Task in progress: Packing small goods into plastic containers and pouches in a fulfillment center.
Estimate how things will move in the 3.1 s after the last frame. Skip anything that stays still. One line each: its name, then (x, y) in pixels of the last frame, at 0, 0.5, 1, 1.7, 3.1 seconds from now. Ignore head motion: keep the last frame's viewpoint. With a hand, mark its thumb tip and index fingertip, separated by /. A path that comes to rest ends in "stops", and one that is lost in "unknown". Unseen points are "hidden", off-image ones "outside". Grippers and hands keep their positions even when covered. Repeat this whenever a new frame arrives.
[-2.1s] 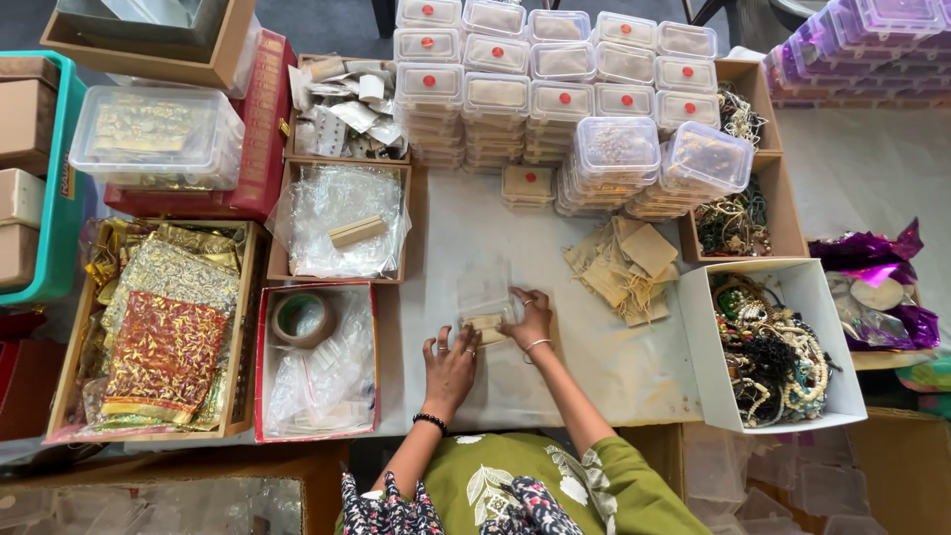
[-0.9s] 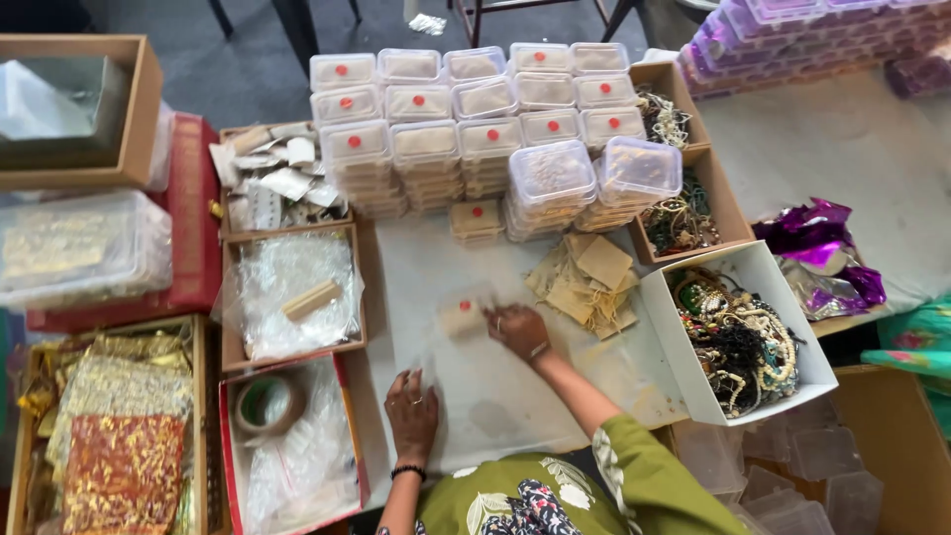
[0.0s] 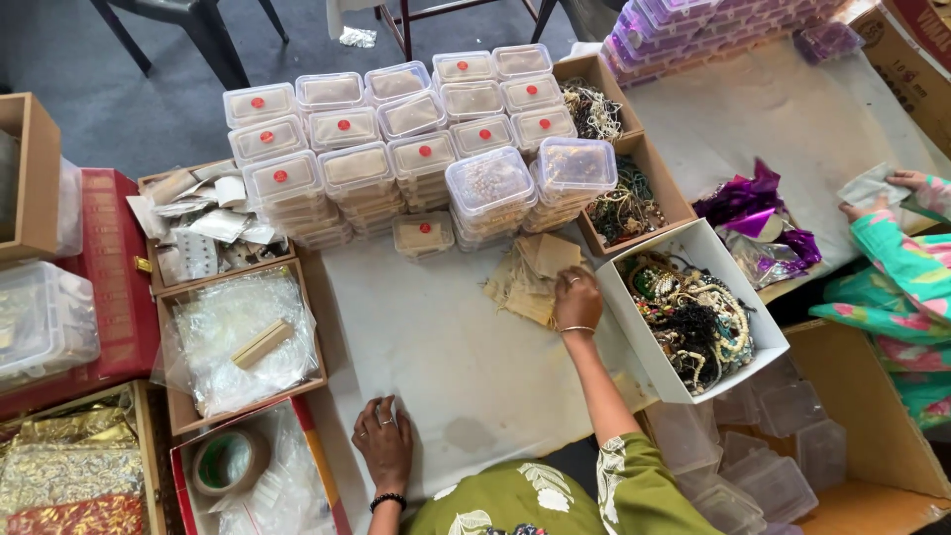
beige drawstring pouch: (557, 257) (540, 264) (443, 365) (441, 367) (440, 349)
left hand: (399, 413)/(388, 396) (382, 423)/(358, 409) (426, 411)/(410, 398) (419, 412)/(415, 412) (432, 379)/(431, 368)
right hand: (556, 280)/(562, 269) (554, 271)/(555, 269) (491, 363)/(489, 353) (483, 376)/(482, 368) (463, 371)/(459, 362)

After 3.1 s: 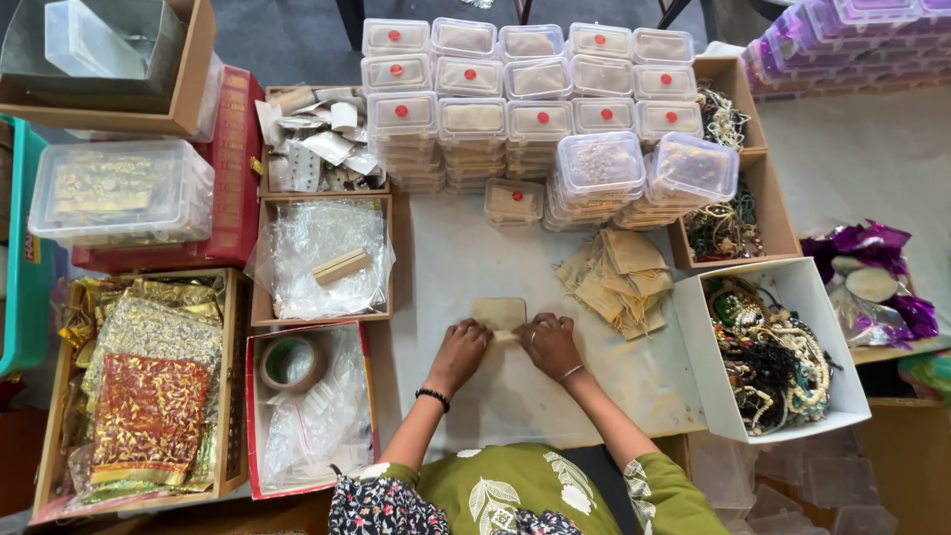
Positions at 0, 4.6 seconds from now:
beige drawstring pouch: (501, 317) (514, 356)
left hand: (487, 343)/(488, 332) (413, 337)/(399, 321)
right hand: (518, 344)/(515, 334) (529, 357)/(532, 355)

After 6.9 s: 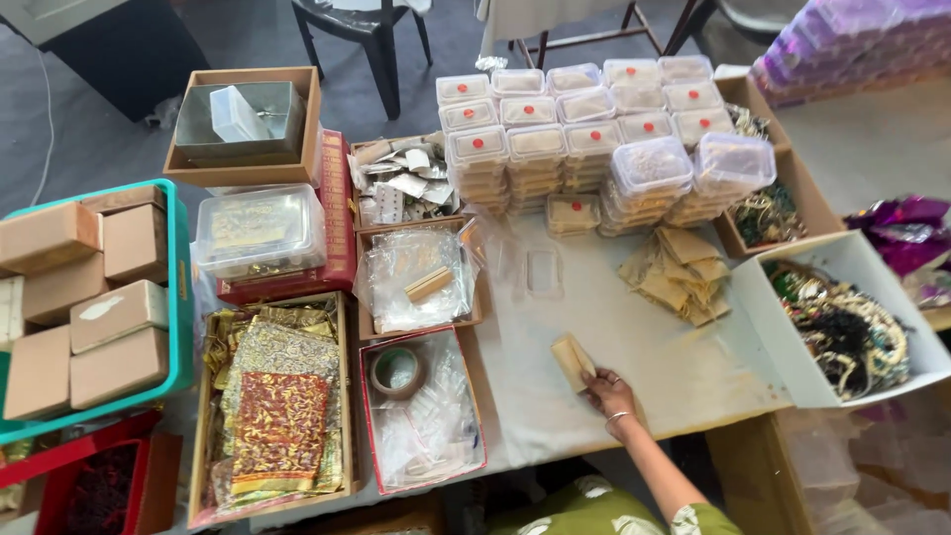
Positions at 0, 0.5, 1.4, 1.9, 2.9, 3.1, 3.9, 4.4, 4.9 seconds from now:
beige drawstring pouch: (574, 363) (579, 355) (565, 340) (570, 356) (577, 356) (576, 359) (621, 376) (596, 339) (582, 339)
clear hinged plastic container: (523, 267) (523, 267) (523, 267) (523, 267) hidden hidden (508, 249) (598, 367) (589, 354)
clear hinged plastic container: hidden hidden outside (475, 356) (404, 430) outside hidden hidden hidden
right hand: (585, 374)/(591, 372) (591, 373)/(594, 362) (576, 348)/(584, 347) (581, 365)/(586, 366) (592, 366)/(592, 363) (588, 368)/(588, 364) (637, 384)/(634, 387) (618, 345)/(618, 340) (606, 351)/(594, 351)

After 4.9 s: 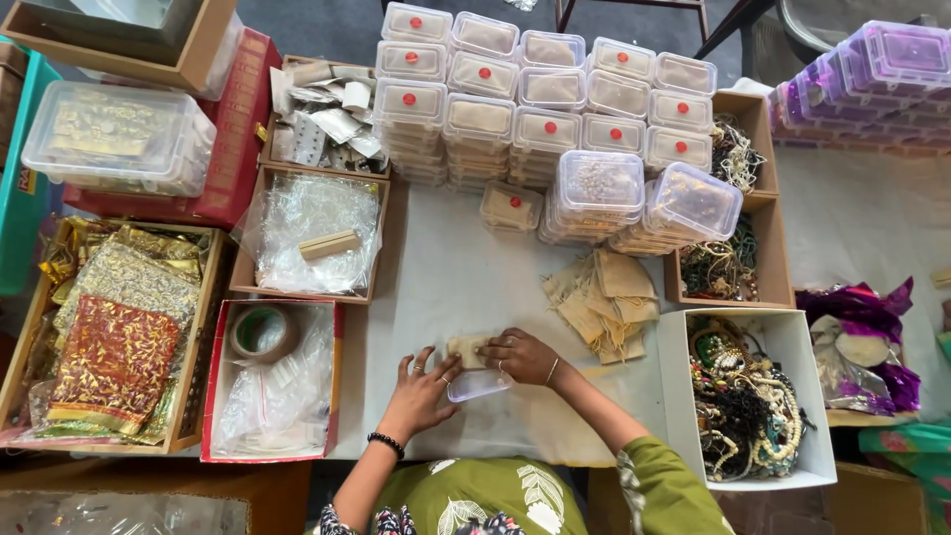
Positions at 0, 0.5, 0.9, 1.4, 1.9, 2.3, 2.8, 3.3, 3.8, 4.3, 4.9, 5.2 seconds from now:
beige drawstring pouch: (471, 352) (481, 350) (476, 354) (505, 237) (515, 196) stops
clear hinged plastic container: (475, 369) (481, 350) (477, 354) (505, 237) (516, 196) stops
beige drawstring pouch: hidden hidden hidden (640, 268) (640, 268) (646, 267) (496, 327) (493, 330) (486, 319) stops
left hand: (454, 407)/(459, 364) (463, 361)/(446, 321) (455, 367)/(456, 333) (533, 440)/(533, 433) outside (590, 365)/(596, 375) (457, 347)/(471, 356) (466, 355)/(460, 351) (484, 370)/(487, 366) (477, 356)/(479, 349) (472, 339)/(473, 335) (474, 325)/(464, 314)
right hand: (502, 365)/(489, 362) (495, 352)/(504, 319) (493, 353)/(497, 329) (506, 265)/(506, 264) (549, 267)/(550, 259) (616, 290)/(623, 278) (531, 376)/(529, 368) (532, 339)/(528, 331) (498, 358)/(493, 351) (494, 355)/(492, 348) (501, 335)/(500, 326) (499, 322)/(508, 304)

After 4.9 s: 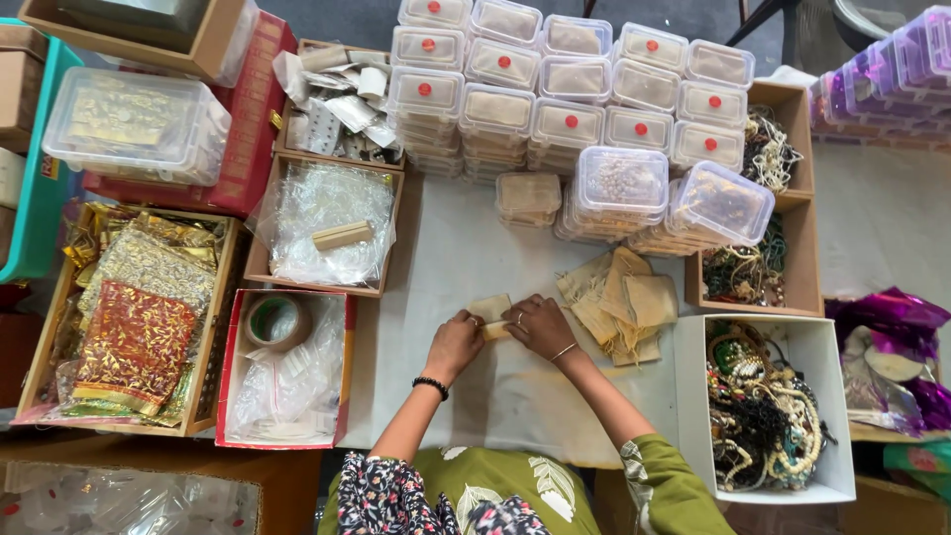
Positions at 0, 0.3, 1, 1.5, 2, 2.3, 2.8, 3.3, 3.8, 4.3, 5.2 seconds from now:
beige drawstring pouch: (492, 317) (494, 314) (501, 293) (512, 288) (499, 293) (513, 293) (511, 342) (506, 356) (498, 342) (504, 343) (542, 200)
clear hinged plastic container: hidden hidden hidden hidden outside (130, 400) (481, 389) (501, 377) (497, 351) (504, 341) (541, 200)
left hand: (479, 333)/(480, 329) (481, 319)/(472, 308) (288, 470)/(277, 459) outside/(175, 527) outside (118, 423)/(71, 403) (481, 386)/(482, 337) (485, 375)/(496, 344) (462, 381)/(482, 354) (484, 356)/(485, 321) (440, 402)/(442, 376)
right hand: (509, 332)/(508, 322) (508, 317)/(518, 298) (526, 282)/(530, 284) (525, 278)/(530, 279) (528, 291)/(535, 288) (544, 296)/(542, 287) (535, 347)/(536, 340) (519, 359)/(510, 355) (520, 381)/(514, 339) (521, 355)/(521, 320) (536, 219)/(531, 222)

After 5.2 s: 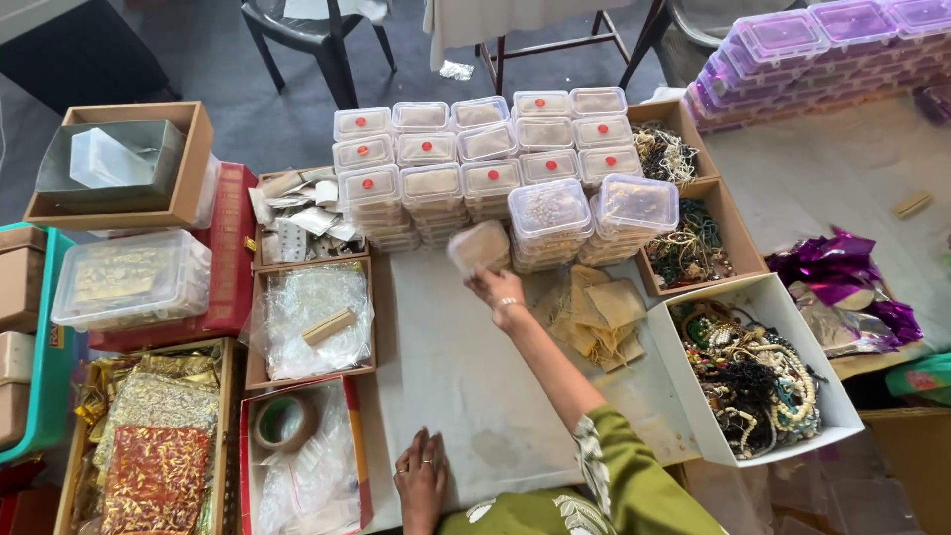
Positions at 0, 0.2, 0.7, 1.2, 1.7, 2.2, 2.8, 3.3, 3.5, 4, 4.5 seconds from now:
beige drawstring pouch: (615, 303) (615, 303) (613, 291) (488, 337) (488, 337) (494, 320) (502, 334) (480, 339) (497, 409) (485, 351) (472, 387)
left hand: (443, 460)/(437, 432) (446, 460)/(439, 433) (445, 455)/(436, 430) (449, 412)/(434, 384) (447, 358)/(450, 350) (477, 360)/(489, 346) (479, 333)/(495, 316) (475, 375)/(484, 366) (470, 427)/(474, 422) (467, 359)/(479, 343) (469, 411)/(477, 401)
right hand: (478, 265)/(477, 270) (471, 275)/(470, 269) (615, 297)/(620, 293) (533, 372)/(529, 356) (524, 379)/(525, 373) (500, 354)/(494, 338) (508, 337)/(497, 315) (516, 352)/(501, 349) (514, 394)/(503, 391) (506, 346)/(493, 341) (506, 396)/(489, 397)

